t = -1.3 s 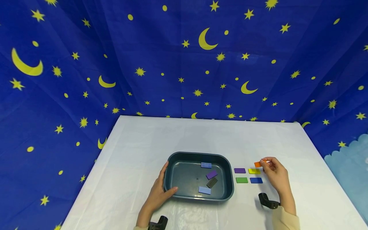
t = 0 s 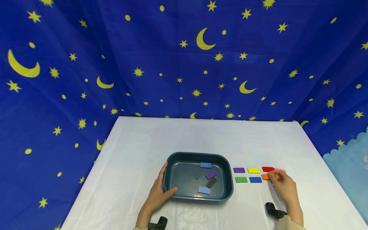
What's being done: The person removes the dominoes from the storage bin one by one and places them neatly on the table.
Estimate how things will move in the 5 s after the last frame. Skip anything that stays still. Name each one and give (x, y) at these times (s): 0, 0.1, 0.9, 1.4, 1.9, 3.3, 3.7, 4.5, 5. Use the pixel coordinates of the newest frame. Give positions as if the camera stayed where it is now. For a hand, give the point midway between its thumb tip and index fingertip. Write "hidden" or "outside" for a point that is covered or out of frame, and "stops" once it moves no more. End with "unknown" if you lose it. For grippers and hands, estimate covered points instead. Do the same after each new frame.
right hand: (270, 175) (270, 175) (272, 177) (271, 177) (259, 166) (203, 189) (200, 187) (202, 188) (202, 184)

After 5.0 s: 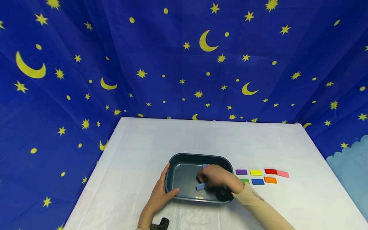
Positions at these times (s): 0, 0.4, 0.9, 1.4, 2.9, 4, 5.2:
light blue domino: (201, 187) (200, 184) (202, 178) (221, 161) (283, 180) stops
right hand: (204, 186) (202, 184) (204, 178) (223, 163) (287, 176) (288, 180) (278, 171)

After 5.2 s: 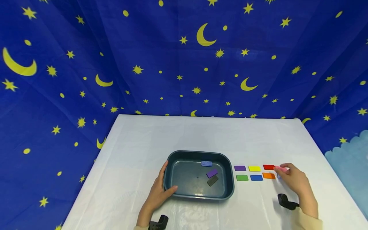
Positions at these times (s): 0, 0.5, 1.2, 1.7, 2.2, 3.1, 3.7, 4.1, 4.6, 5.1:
blue domino: (206, 164) (206, 164) (205, 164) (204, 170) (204, 172) (204, 175) (203, 173) (202, 172) (206, 167) (214, 159)
right hand: (277, 167) (224, 154) (206, 166) (204, 172) (207, 172) (206, 176) (205, 173) (204, 171) (205, 167) (210, 160)

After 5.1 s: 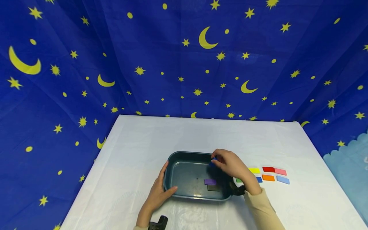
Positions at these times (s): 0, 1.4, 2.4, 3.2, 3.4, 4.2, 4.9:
blue domino: (214, 160) (243, 183) (242, 188) stops
right hand: (211, 161) (243, 180) (245, 188) (246, 188) (246, 188) (244, 172) (214, 164)

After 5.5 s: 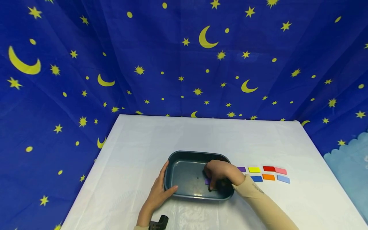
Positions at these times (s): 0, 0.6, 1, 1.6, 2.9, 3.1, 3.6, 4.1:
purple domino: (208, 181) (203, 178) (199, 176) (198, 176) (198, 178) (198, 178) (196, 176) (200, 173)
dark gray domino: (212, 187) (206, 184) (204, 182) (208, 183) stops
right hand: (210, 184) (206, 182) (199, 178) (197, 178) (199, 178) (199, 178) (198, 177) (197, 172)

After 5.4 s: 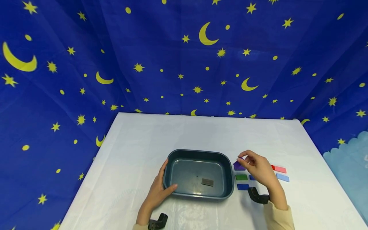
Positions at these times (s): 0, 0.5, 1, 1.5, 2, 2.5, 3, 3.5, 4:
purple domino: (237, 164) (251, 175) (255, 187) (257, 187) (256, 188) (260, 188) stops
right hand: (237, 160) (251, 171) (256, 182) (260, 186) (261, 187) (262, 180) (233, 158) (206, 162) (208, 180)

